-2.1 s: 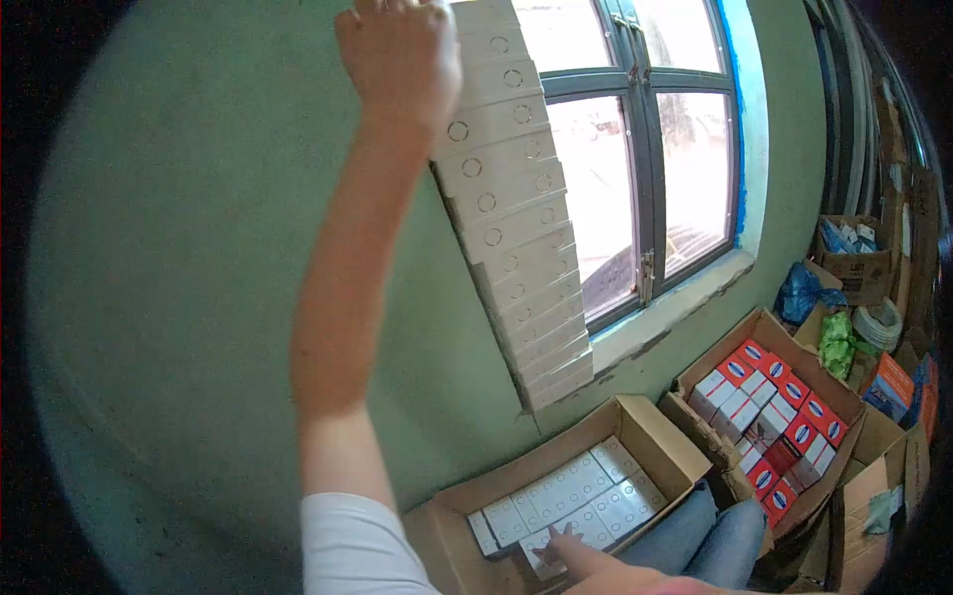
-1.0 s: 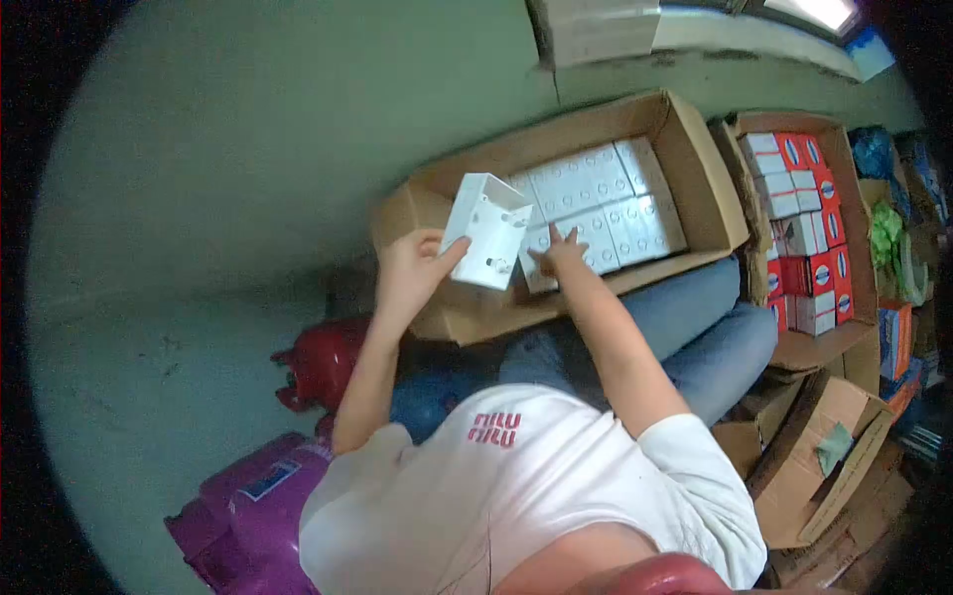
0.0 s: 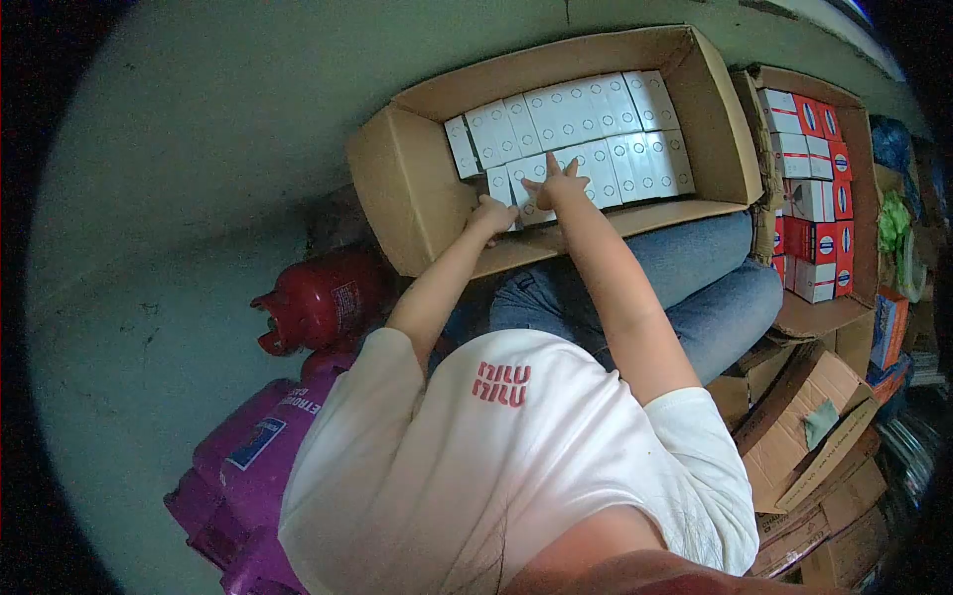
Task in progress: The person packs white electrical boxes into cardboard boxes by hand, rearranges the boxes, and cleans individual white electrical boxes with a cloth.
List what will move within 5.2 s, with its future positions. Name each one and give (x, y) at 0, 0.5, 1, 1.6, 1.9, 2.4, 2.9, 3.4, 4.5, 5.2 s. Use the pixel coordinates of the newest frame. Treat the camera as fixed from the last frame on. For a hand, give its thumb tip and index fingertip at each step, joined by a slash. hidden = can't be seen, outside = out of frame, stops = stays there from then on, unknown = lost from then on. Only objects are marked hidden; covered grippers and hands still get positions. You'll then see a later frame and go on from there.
white electrical box: hidden hidden hidden hidden hidden hidden hidden (466, 186) (480, 194) (485, 208)
left hand: (514, 208)/(477, 200) (516, 210)/(490, 200) (512, 220)/(486, 195) (518, 176)/(504, 170) unknown
right hand: (536, 192)/(527, 175) (526, 192)/(531, 170) (530, 207)/(514, 176) (514, 199)/(532, 154) (506, 201)/(528, 162) (508, 208)/(532, 159) (508, 201)/(531, 154) (525, 198)/(517, 186) (528, 196)/(515, 182) unknown

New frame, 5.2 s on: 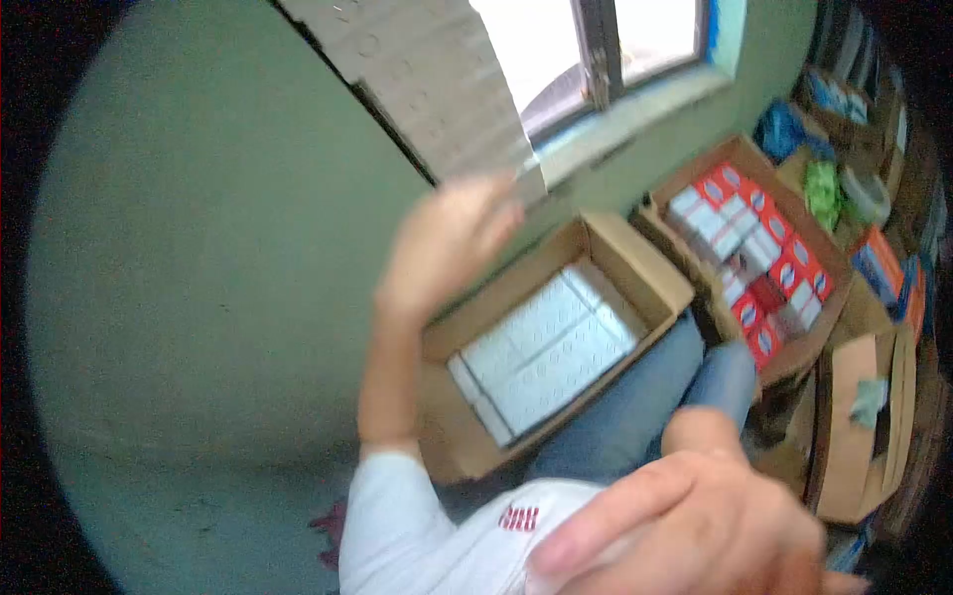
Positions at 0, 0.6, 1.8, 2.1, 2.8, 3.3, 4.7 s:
white electrical box: hidden hidden (580, 296) (590, 274) (598, 267) stops
white electrical box: hidden hidden hidden hidden hidden outside (575, 286)
left hand: (514, 213)/(503, 179) outside (575, 293)/(560, 310) (594, 266)/(576, 277) (588, 271)/(584, 268) outside (581, 276)/(567, 286)

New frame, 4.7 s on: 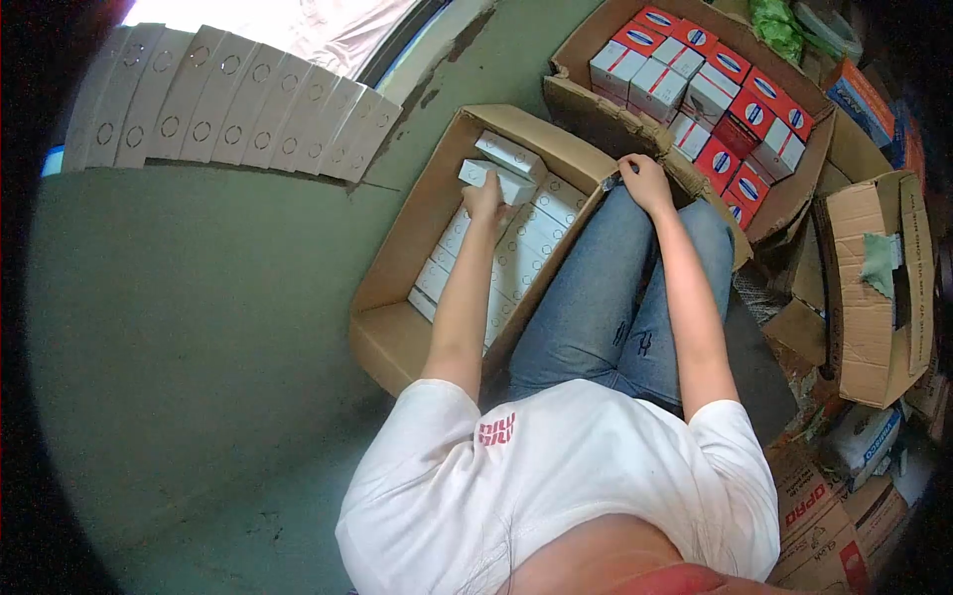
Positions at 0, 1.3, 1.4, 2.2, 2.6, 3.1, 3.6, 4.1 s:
left hand: (494, 170)/(488, 184) (275, 96)/(253, 71) (156, 83)/(119, 69) unknown
right hand: (622, 162)/(623, 161) (624, 162)/(625, 160) (624, 162)/(625, 161) (625, 162)/(625, 161) (626, 160)/(625, 160) (625, 161)/(625, 160) (522, 163)/(521, 134) (431, 253)/(445, 223)

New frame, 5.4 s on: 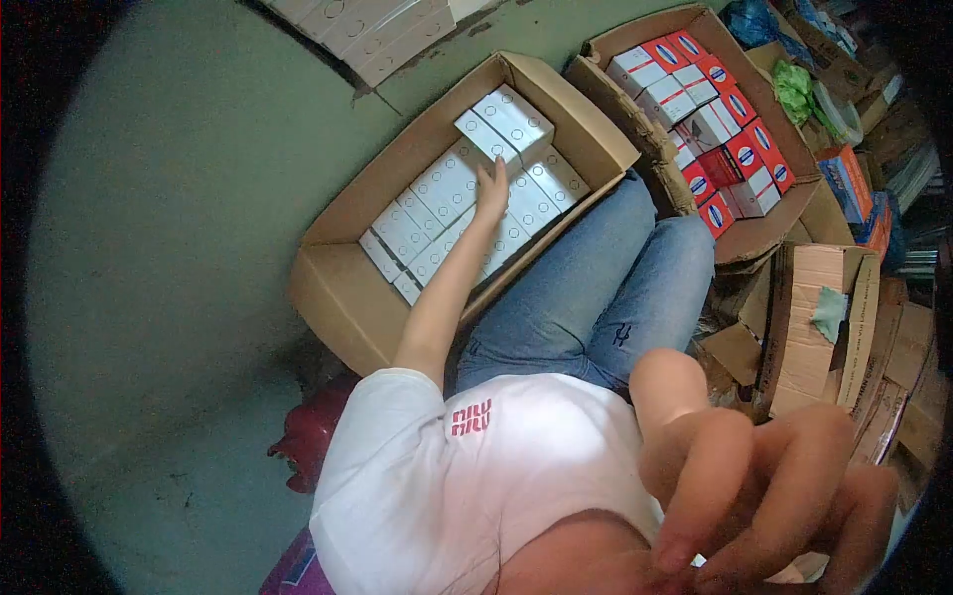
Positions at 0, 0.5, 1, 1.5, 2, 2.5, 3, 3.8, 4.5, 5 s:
white electrical box: hidden hidden hidden hidden (445, 217) (467, 149) stops
left hand: (499, 158)/(479, 166) outside unknown

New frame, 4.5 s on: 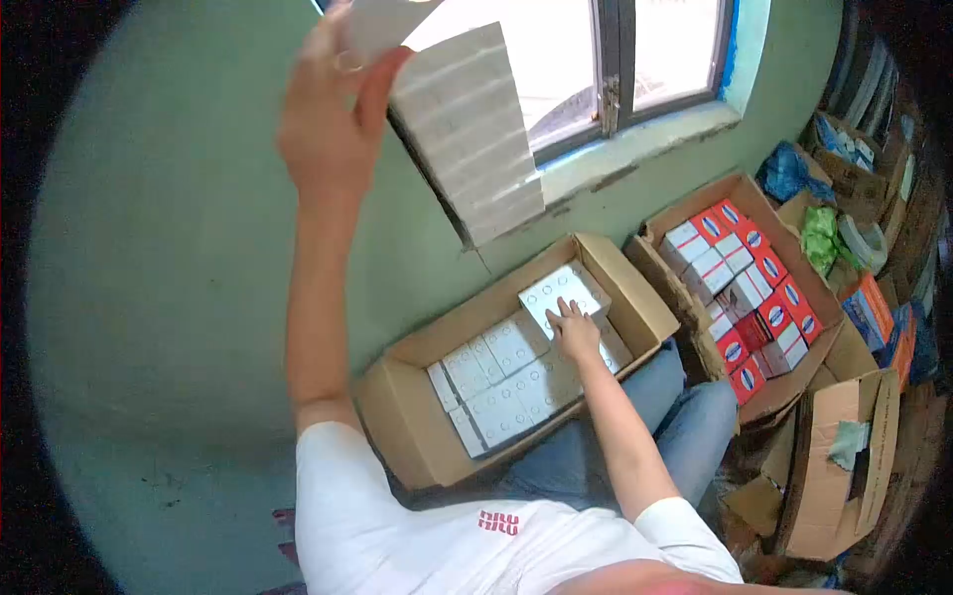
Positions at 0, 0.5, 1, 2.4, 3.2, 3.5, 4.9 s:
white electrical box: (384, 21) (504, 357) (521, 320) stops
white electrical box: (450, 55) hidden hidden (400, 61) (508, 333) stops
white electrical box: (457, 86) (457, 86) (457, 86) (457, 86) hidden hidden (478, 236)
left hand: (383, 54)/(332, 21) (486, 357)/(474, 365) (531, 322)/(516, 333) (427, 104)/(359, 84) (526, 343)/(509, 355) (517, 338)/(508, 352) (486, 275)/(426, 236)
right hand: (555, 328)/(548, 314) (557, 327)/(547, 312) (535, 341)/(548, 311) (540, 347)/(548, 313) (539, 345)/(548, 311) (534, 352)/(547, 310) (532, 355)/(528, 324)

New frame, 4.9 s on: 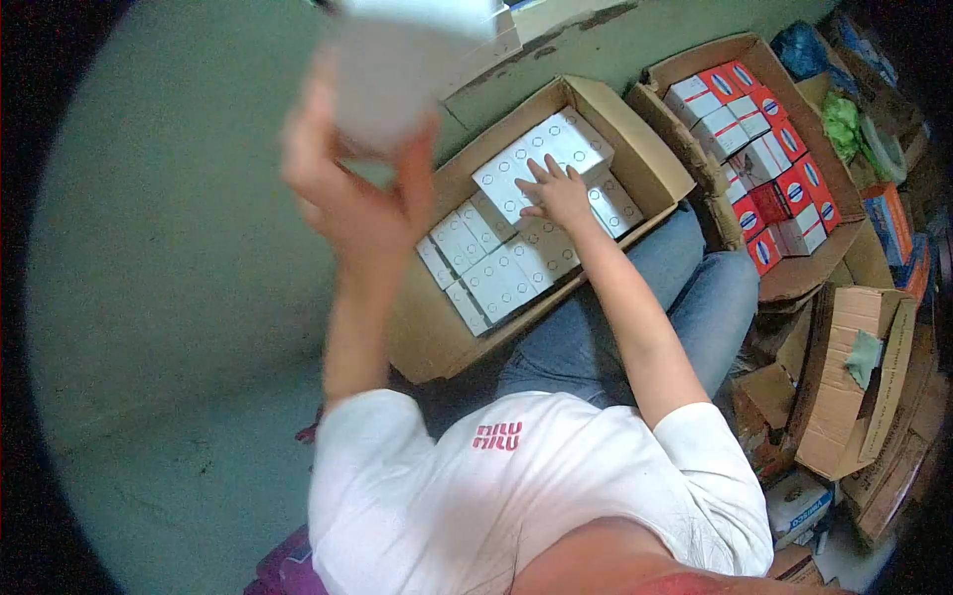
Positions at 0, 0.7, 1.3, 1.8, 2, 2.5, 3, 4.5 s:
white electrical box: (402, 67) (476, 213) (476, 204) stops
white electrical box: outside outside outside outside outside (449, 204) (464, 218) hidden
white electrical box: outside outside outside outside outside hidden hidden (479, 118)
left hand: (431, 122)/(322, 88) (489, 210)/(472, 219) (484, 219)/(479, 217) outside outside (426, 226)/(416, 235) (481, 230)/(463, 234) (471, 164)/(441, 158)
right hand: (527, 217)/(519, 182) (526, 217)/(518, 182) (516, 234)/(492, 217) (517, 223)/(494, 218) (518, 224)/(495, 216) (522, 224)/(496, 215) (520, 226)/(492, 216) (512, 237)/(483, 219)

